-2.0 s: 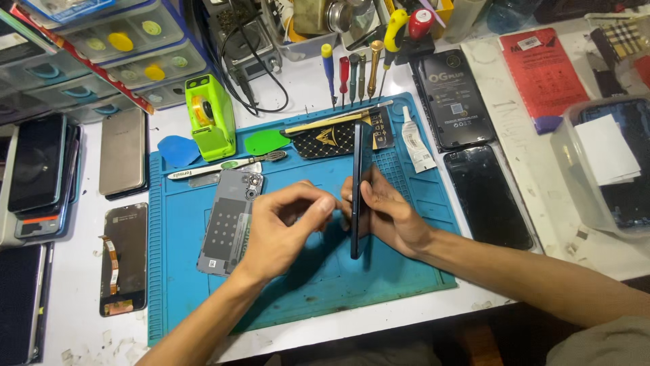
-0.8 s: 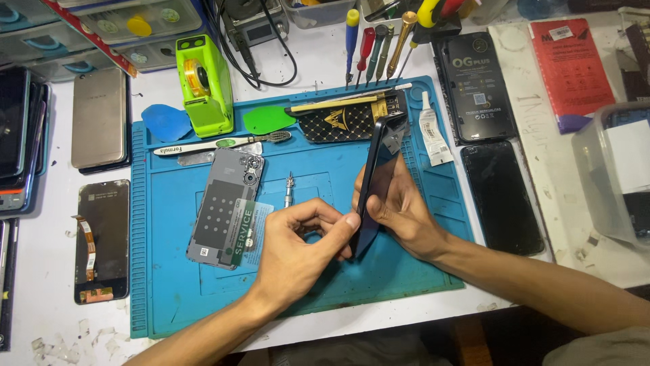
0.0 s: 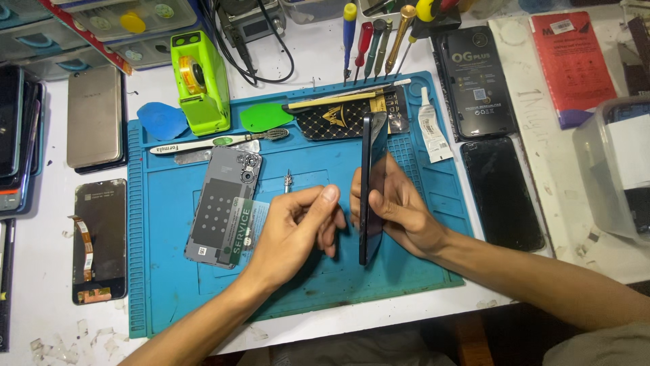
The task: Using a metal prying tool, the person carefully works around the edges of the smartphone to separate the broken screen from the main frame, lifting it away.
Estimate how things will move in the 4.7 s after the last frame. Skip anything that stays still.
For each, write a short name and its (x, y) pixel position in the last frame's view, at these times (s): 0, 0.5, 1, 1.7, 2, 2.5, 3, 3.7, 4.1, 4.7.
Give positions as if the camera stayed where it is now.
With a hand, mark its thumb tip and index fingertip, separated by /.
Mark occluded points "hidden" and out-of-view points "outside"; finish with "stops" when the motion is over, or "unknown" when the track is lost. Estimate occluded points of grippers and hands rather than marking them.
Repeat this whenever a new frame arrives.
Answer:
left hand: (338, 193)/(346, 233) (348, 214)/(348, 218) (344, 212)/(342, 217) (350, 218)/(348, 221) (349, 217)/(347, 221) (354, 216)/(350, 215) (367, 230)/(364, 217) (355, 225)/(353, 223) stops
right hand: (367, 196)/(359, 172) (364, 195)/(358, 142) (376, 172)/(359, 143) (377, 174)/(366, 143) (377, 170)/(364, 140) (377, 170)/(364, 140) (383, 163)/(367, 146) (369, 189)/(361, 168) (375, 176)/(363, 169) (374, 179)/(360, 162)

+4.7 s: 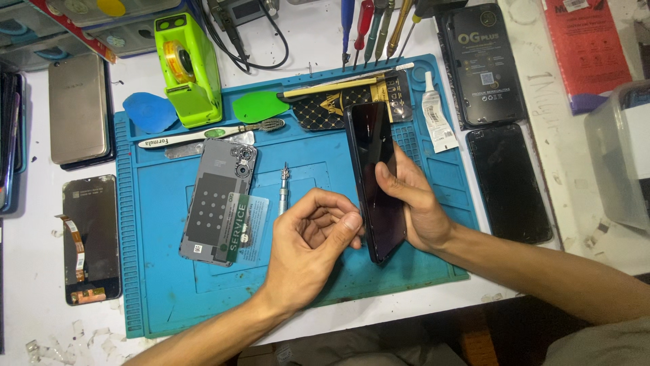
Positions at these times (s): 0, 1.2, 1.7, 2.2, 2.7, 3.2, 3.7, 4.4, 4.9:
black smartphone with cracked screen: (376, 183) (374, 182) (375, 183) (377, 183) (371, 194) (370, 208) (373, 208) (380, 176) (360, 162)
left hand: (359, 223)/(354, 219) (360, 220)/(355, 218) (362, 222)/(357, 200) (375, 237)/(368, 218) (367, 230)/(358, 246) (374, 249)/(379, 251) (377, 244)/(373, 248) (376, 246)/(373, 218) (266, 233)/(212, 190)
right hand: (376, 170)/(360, 152) (375, 170)/(360, 152) (373, 172)/(359, 152) (376, 171)/(360, 149) (369, 186)/(348, 157) (370, 197)/(340, 176) (383, 179)/(361, 198) (398, 149)/(366, 196) (363, 182)/(361, 132)

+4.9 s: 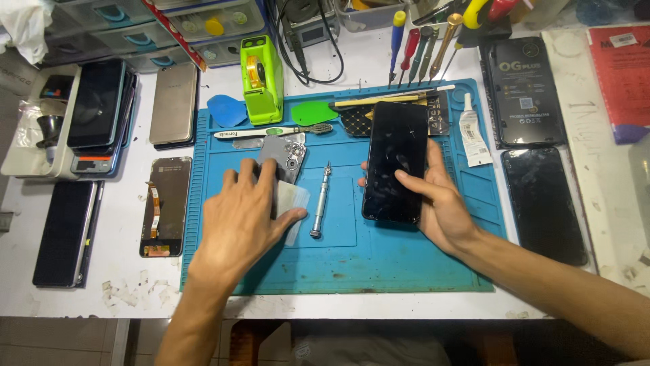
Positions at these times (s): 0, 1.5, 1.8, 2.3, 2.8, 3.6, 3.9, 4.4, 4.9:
black smartphone with cracked screen: (396, 164) (402, 164) (407, 164) (407, 168) (406, 171) (399, 191) (400, 192) (404, 194) (408, 197)
grey phone back cover: (274, 178) (229, 193) stops
clear plastic card with green SERVICE stripe: (289, 211) (228, 192) stops
left hand: (307, 218)/(269, 175) (314, 190)/(290, 197) (335, 148)/(325, 150) (280, 196)/(253, 183) (335, 167)/(332, 157) (363, 97)/(350, 87) (364, 92)/(356, 95) (371, 149)/(376, 153) (374, 177)/(379, 182)
right hand: (397, 180)/(400, 139) (424, 163)/(387, 150) (418, 169)/(400, 131) (410, 176)/(392, 144) (400, 217)/(411, 143) (403, 197)/(391, 168) (402, 199)/(391, 162) (402, 179)/(387, 158) (411, 180)/(393, 178)

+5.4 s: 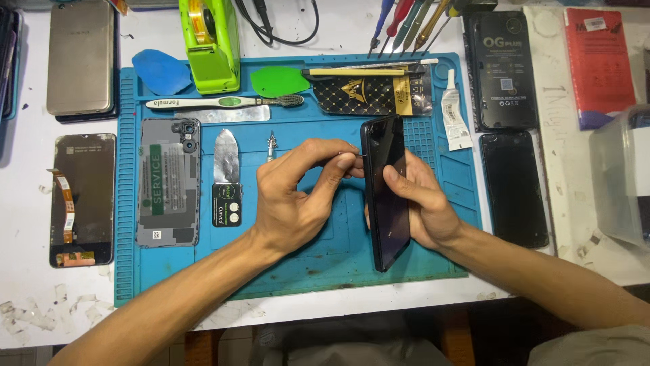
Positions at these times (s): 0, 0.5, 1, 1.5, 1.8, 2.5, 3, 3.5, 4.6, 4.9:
black smartphone with cracked screen: (386, 191) (381, 187) (379, 178) (380, 182) (380, 183) (378, 190) (367, 198) stops
small metal paper clip: (360, 156) (354, 152) (345, 145) (342, 107) (341, 88) (338, 51) stops
left hand: (346, 157)/(360, 160) (345, 154)/(356, 161) (330, 126)/(335, 137) (337, 53)/(327, 62) (335, 47)/(323, 54) (347, 129)/(348, 148) (327, 159)/(324, 164) (318, 166)/(318, 174) (324, 169)/(326, 174) (324, 170)/(326, 175)
right hand: (382, 167)/(367, 165) (383, 176)/(368, 152) (384, 171)/(382, 132) (387, 170)/(379, 129) (390, 171)/(386, 125) (381, 178)/(376, 132) (363, 190)/(356, 152) (359, 195)/(352, 158) (394, 204)/(359, 151) (394, 203)/(359, 150)

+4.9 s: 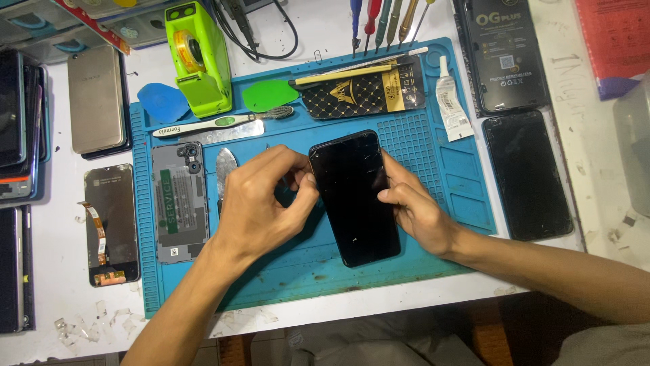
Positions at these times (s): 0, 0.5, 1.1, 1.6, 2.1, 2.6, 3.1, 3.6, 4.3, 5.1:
SIM card tray: hidden hidden hidden hidden hidden hidden hidden (309, 157) (301, 152) (305, 139)
left hand: (311, 177)/(313, 181) (309, 177)/(312, 181) (308, 175)/(314, 177) (306, 172)/(315, 175) (302, 173)/(304, 179) (299, 178)/(299, 186) (298, 163)/(301, 150) (303, 166)/(305, 156) (279, 154)/(303, 147) (289, 146)/(295, 142)
right hand: (386, 202)/(348, 152) (377, 201)/(346, 155) (376, 201)/(347, 152) (377, 201)/(348, 150) (374, 208)/(342, 158) (368, 210)/(336, 173) (377, 195)/(348, 163) (374, 196)/(345, 169) (376, 187)/(352, 160) (379, 185)/(359, 157)

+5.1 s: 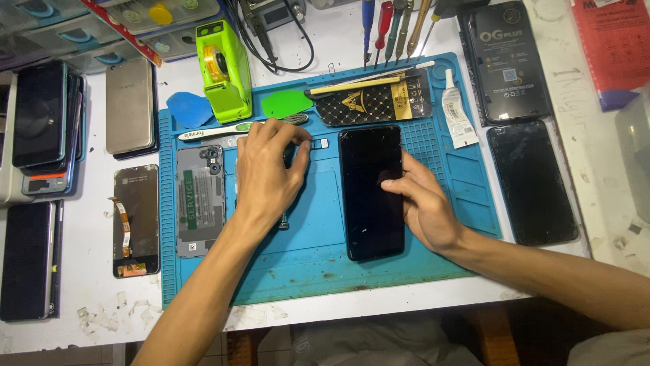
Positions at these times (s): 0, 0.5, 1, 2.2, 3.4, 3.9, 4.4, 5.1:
black smartphone with cracked screen: (372, 192) (382, 168) (330, 179) (370, 177) (383, 159) (388, 155) (384, 154) (376, 155)
flat metal prying tool with black handle: (242, 169) (242, 169) (242, 169) (207, 234) (353, 251) (344, 263) (336, 271) (349, 235)
left hand: (304, 149)/(309, 145) (357, 210)/(343, 206) (279, 132)/(294, 144) (237, 178)/(230, 189) (380, 231)/(380, 243) (372, 230)/(372, 245) (365, 229)/(362, 245) (368, 218)/(372, 237)
right hand: (387, 187)/(368, 161) (397, 167)/(381, 132) (418, 176)/(334, 205) (387, 195)/(345, 167) (384, 185)/(373, 143) (379, 186)/(391, 135) (368, 194)/(394, 131) (380, 182)/(384, 136)

